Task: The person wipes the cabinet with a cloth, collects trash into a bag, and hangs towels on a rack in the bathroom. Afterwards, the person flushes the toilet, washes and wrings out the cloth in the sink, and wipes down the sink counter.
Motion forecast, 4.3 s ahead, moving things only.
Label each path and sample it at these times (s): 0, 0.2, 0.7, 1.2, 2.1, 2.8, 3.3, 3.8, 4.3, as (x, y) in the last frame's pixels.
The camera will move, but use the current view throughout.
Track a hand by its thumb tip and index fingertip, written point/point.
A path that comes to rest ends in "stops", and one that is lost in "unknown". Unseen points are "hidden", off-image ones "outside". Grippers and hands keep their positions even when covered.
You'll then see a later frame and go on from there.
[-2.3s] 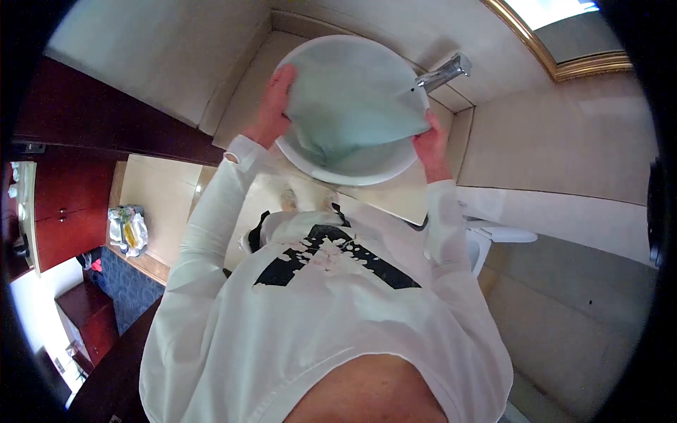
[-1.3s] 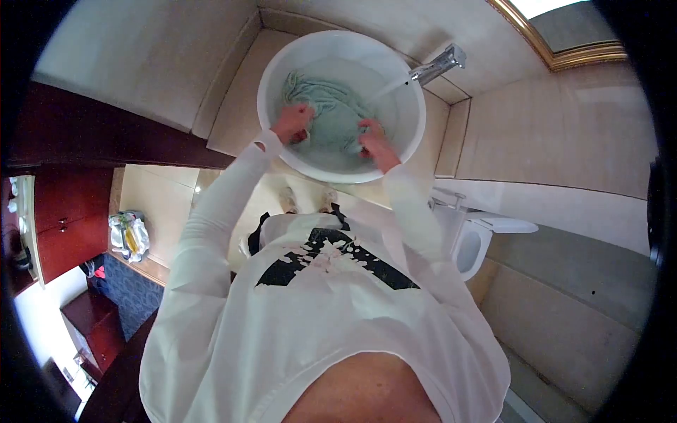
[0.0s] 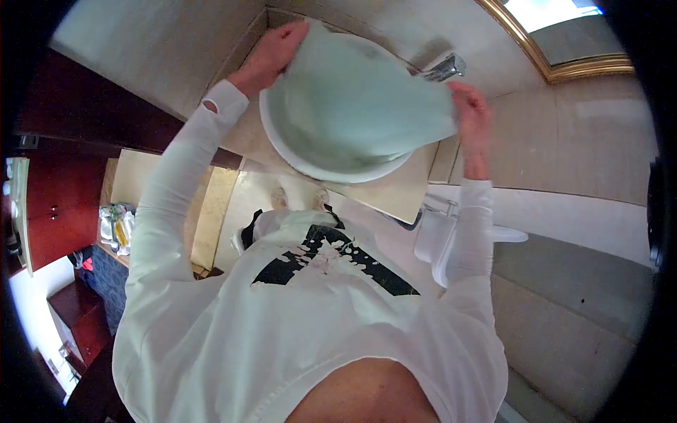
light green cloth: (354, 100) (343, 116) (332, 114) (373, 78) (374, 76) (361, 84) (357, 70) (345, 74) (322, 86)
left hand: (305, 28)/(311, 37) (303, 73)/(305, 80) (315, 104)/(309, 97) (341, 117)/(337, 61) (364, 77)/(355, 32) (344, 79)/(345, 50) (348, 38)/(369, 58) (377, 82)/(370, 72) (339, 76)/(336, 63)
right hand: (454, 96)/(449, 85) (397, 116)/(396, 108) (358, 127)/(369, 116) (385, 48)/(394, 39) (423, 98)/(446, 79) (389, 90)/(378, 77) (375, 75)/(370, 65) (303, 113)/(306, 107) (291, 124)/(277, 110)

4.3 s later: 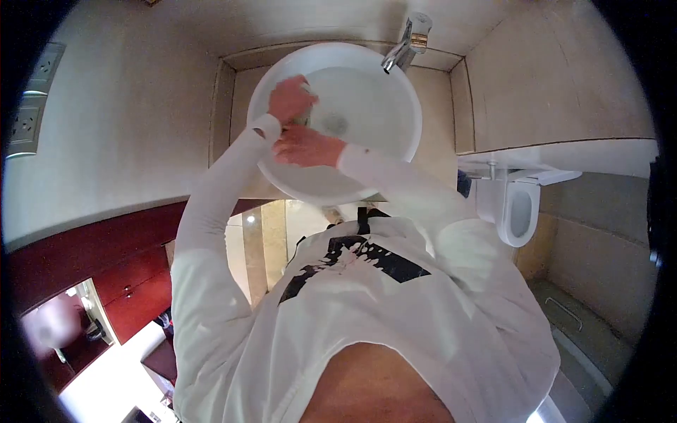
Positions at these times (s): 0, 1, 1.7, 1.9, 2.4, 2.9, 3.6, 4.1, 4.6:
light green cloth: (300, 116) (246, 131) (296, 130) (291, 143) (300, 133) (307, 126) (413, 15) (423, 113) (440, 25)
left hand: (312, 98)/(304, 85) (222, 109)/(214, 112) (256, 97)/(263, 97) (266, 103)/(273, 104) (314, 114)/(307, 111) (295, 102)/(293, 99) (306, 128)/(308, 121) (298, 155)/(301, 150) (305, 170)/(304, 164)
right hand: (288, 166)/(272, 157) (339, 136)/(331, 132) (320, 105)/(277, 123) (301, 144)/(281, 156) (281, 156)/(290, 139) (311, 151)/(320, 108) (426, 35)/(422, 4) (431, 123)/(436, 92) (445, 44)/(460, 30)

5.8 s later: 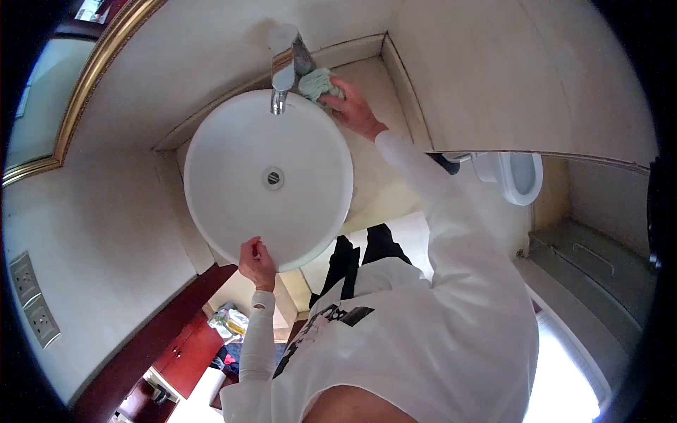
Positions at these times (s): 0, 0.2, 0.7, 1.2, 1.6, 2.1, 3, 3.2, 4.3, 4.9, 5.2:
light green cloth: (319, 86) (332, 105) (346, 71) (366, 132) (363, 205) (380, 211) (384, 209) (403, 161) (251, 324) (183, 159) (201, 142)
left hand: (259, 244)/(257, 238) (259, 243)/(259, 238) (256, 243)/(254, 237) (256, 243)/(253, 238) (256, 239)/(252, 233) (254, 237)/(251, 232) (253, 238)/(249, 232) (252, 237)/(248, 231) (248, 332)/(254, 305) (186, 163)/(179, 153) (207, 143)/(213, 133)
right hand: (335, 112)/(319, 103) (347, 133)/(333, 121) (365, 85)/(347, 66) (386, 146)/(364, 130) (363, 230)/(355, 210) (393, 213)/(393, 193) (398, 215)/(386, 203) (420, 181)/(403, 167) (299, 303)/(285, 291) (316, 242)/(318, 241) (315, 247)/(319, 243)

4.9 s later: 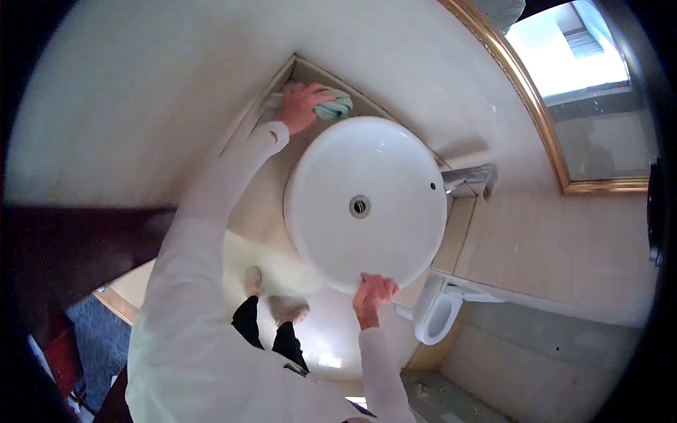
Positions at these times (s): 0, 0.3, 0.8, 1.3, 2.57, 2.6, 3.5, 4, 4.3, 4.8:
light green cloth: (320, 103) (320, 106) (284, 134) (256, 225) (283, 203) (284, 211) (295, 263) (288, 61) (264, 94) (228, 226)
left hand: (317, 108)/(327, 95) (324, 114)/(338, 116) (293, 148)/(306, 136) (262, 229)/(270, 215) (285, 218)/(279, 204) (285, 225)/(279, 213) (291, 280)/(287, 256) (307, 73)/(314, 66) (279, 106)/(279, 100) (232, 209)/(228, 200)

